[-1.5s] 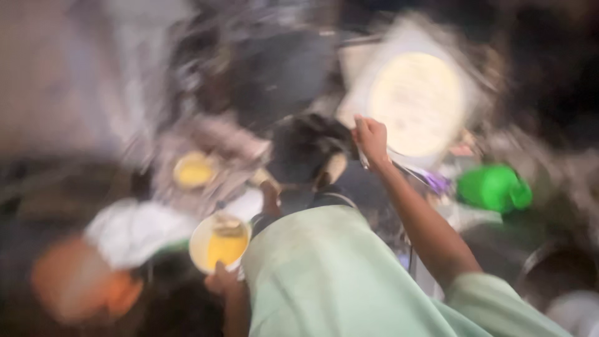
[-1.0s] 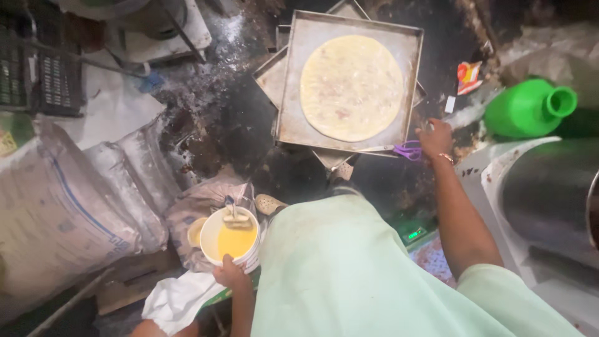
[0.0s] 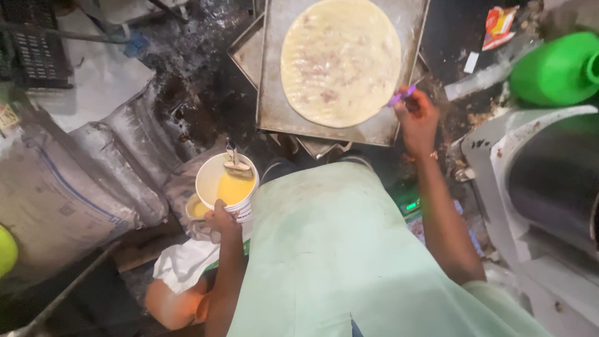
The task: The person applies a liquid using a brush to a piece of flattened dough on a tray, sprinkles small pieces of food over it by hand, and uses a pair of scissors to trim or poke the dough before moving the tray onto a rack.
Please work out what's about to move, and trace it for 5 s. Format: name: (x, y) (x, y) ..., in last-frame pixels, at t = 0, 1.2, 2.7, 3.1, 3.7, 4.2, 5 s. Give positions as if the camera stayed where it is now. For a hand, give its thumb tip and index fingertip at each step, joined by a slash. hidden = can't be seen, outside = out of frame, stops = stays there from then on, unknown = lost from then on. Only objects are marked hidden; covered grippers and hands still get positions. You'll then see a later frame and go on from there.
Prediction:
white plastic bucket: (227, 184) (209, 190) (214, 168) (201, 173) (223, 197) (251, 246) (235, 229)
purple-handled scissors: (399, 97) outside (365, 11) (341, 5) (349, 55) (354, 147) (321, 150)
left hand: (222, 200)/(219, 206) (206, 207)/(207, 211) (210, 186)/(208, 193) (194, 188)/(197, 191) (223, 215)/(222, 220) (250, 258)/(256, 260) (232, 247)/(229, 251)
right hand: (396, 104)/(401, 89) outside (366, 7)/(369, 7) (342, 9)/(344, 4) (382, 39)/(371, 42) (369, 143)/(367, 145) (361, 149)/(357, 153)

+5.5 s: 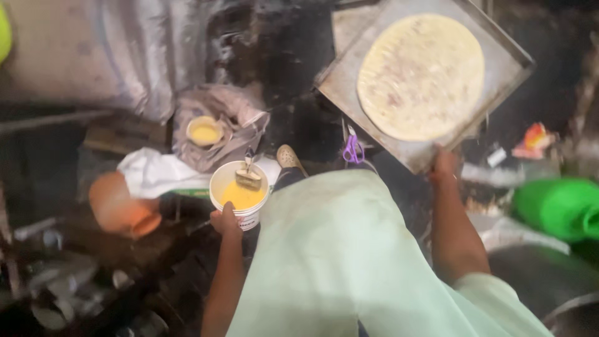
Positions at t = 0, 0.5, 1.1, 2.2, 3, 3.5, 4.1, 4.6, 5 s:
white plastic bucket: (239, 192) (267, 224) (300, 283) outside (307, 331) (275, 295) (329, 200) (345, 148) (313, 119)
wide basting brush: (248, 174) (248, 174) (248, 174) (248, 174) (248, 174) (278, 275) (371, 192) (456, 92) (449, 37)
square metal tray with flattened dough: (422, 77) (424, 70) (274, 170) outside outside outside hidden hidden hidden
left hand: (230, 204)/(231, 206) (267, 243)/(266, 248) (305, 297)/(311, 301) outside outside (278, 307)/(272, 312) (314, 211)/(300, 216) (326, 165)/(313, 170) (290, 135)/(280, 140)
right hand: (436, 140)/(432, 142) (447, 145)/(443, 147) (371, 205)/(364, 190) outside outside (287, 285)/(278, 264) (384, 197)/(378, 194) (496, 105)/(495, 96) (446, 51)/(449, 48)

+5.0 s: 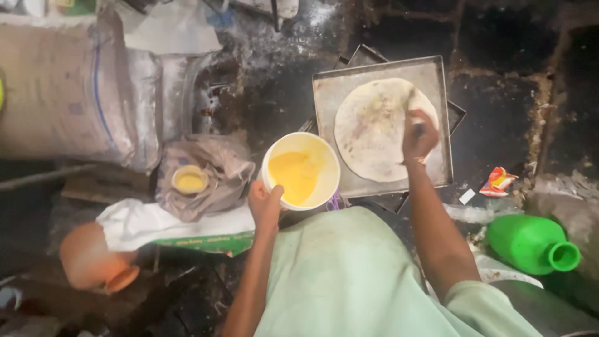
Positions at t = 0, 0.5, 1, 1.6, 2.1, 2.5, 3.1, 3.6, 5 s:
white plastic bucket: (299, 171) (242, 187) (237, 211) (259, 233) (258, 245) (254, 236) (256, 233) (264, 227) (198, 257)
wide basting brush: (412, 105) (418, 104) (381, 125) (350, 148) (367, 179) (437, 120) (446, 125) (439, 149) (238, 222)
left hand: (279, 186)/(270, 190) (230, 199)/(220, 203) (227, 224)/(223, 227) (254, 253)/(251, 252) (254, 261)/(256, 265) (250, 256)/(249, 260) (252, 251)/(248, 249) (257, 241)/(248, 245) (201, 269)/(193, 275)
right hand: (410, 116)/(413, 113) (411, 101)/(411, 96) (390, 124)/(389, 117) (369, 149)/(368, 146) (377, 190)/(372, 185) (432, 139)/(433, 131) (445, 148)/(445, 135) (451, 157)/(450, 154) (203, 192)/(203, 190)

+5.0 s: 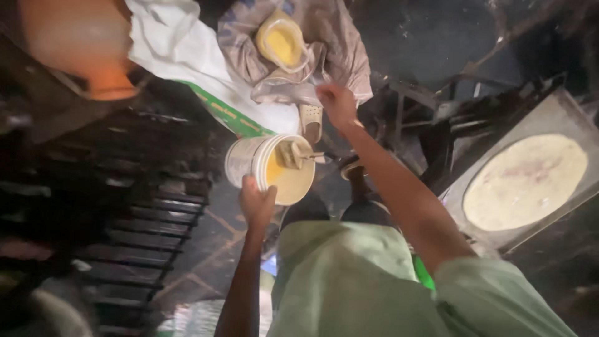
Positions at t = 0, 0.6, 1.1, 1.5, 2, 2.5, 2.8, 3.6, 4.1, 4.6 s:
white plastic bucket: (273, 169) (279, 203) (270, 173) (299, 156) (332, 177) (329, 182) (323, 176) (307, 178) (305, 174) (299, 171)
pinch of yellow food pieces: hidden (281, 45) (346, 65) (543, 173) outside outside (588, 264) hidden hidden (544, 195)
left hand: (273, 187)/(259, 186) (273, 226)/(264, 228) (263, 191)/(249, 192) (288, 163)/(274, 162) (317, 193)/(306, 192) (316, 194)/(310, 195) (310, 189)/(298, 190) (294, 191)/(293, 193) (291, 188)/(289, 191) (284, 184)/(281, 188)
right hand: (320, 95)/(319, 90) (276, 47)/(279, 42) (344, 67)/(340, 63) (539, 174)/(537, 164) outside outside (587, 265)/(590, 258) outside outside (569, 184)/(551, 180)

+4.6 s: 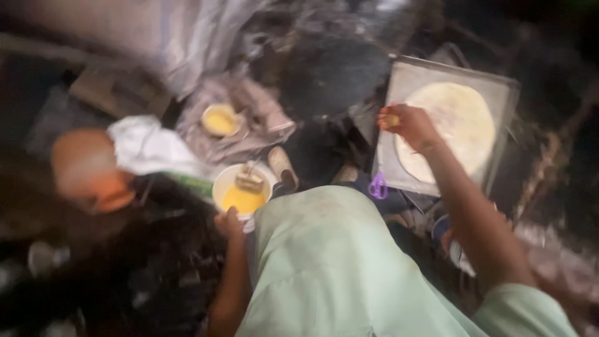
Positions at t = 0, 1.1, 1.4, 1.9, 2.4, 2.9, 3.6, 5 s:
white plastic bucket: (243, 193) (225, 193) (242, 155) (272, 120) (302, 107) (289, 91) (288, 76) (293, 84)
purple-handled scissors: (378, 181) (378, 181) (378, 181) (426, 182) (488, 190) (514, 160) (494, 90) (505, 121)
left hand: (234, 206)/(234, 211) (218, 202)/(221, 206) (228, 164)/(226, 167) (256, 128)/(250, 131) (284, 114)/(278, 113) (275, 94)/(269, 95) (272, 81)/(265, 79) (278, 92)/(276, 92)
right hand: (394, 104)/(386, 108) (382, 130)/(377, 134) (417, 176)/(418, 180) (433, 184)/(429, 182) (483, 188)/(489, 189) (518, 158)/(517, 160) (483, 91)/(492, 86) (502, 121)/(500, 123)

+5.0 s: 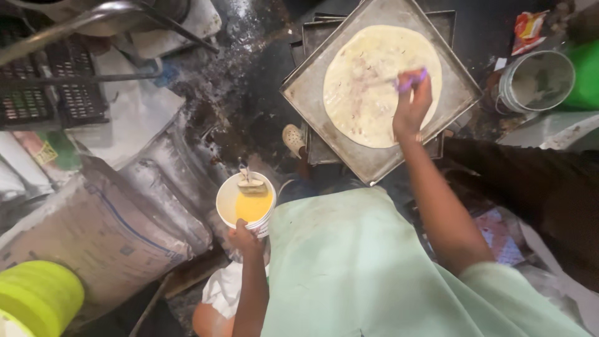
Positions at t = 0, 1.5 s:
white plastic bucket: (246, 202) (283, 225)
purple-handled scissors: (402, 81) (439, 149)
left hand: (244, 222)/(244, 221) (282, 249)/(278, 248)
right hand: (402, 81)/(403, 82) (425, 166)/(426, 162)

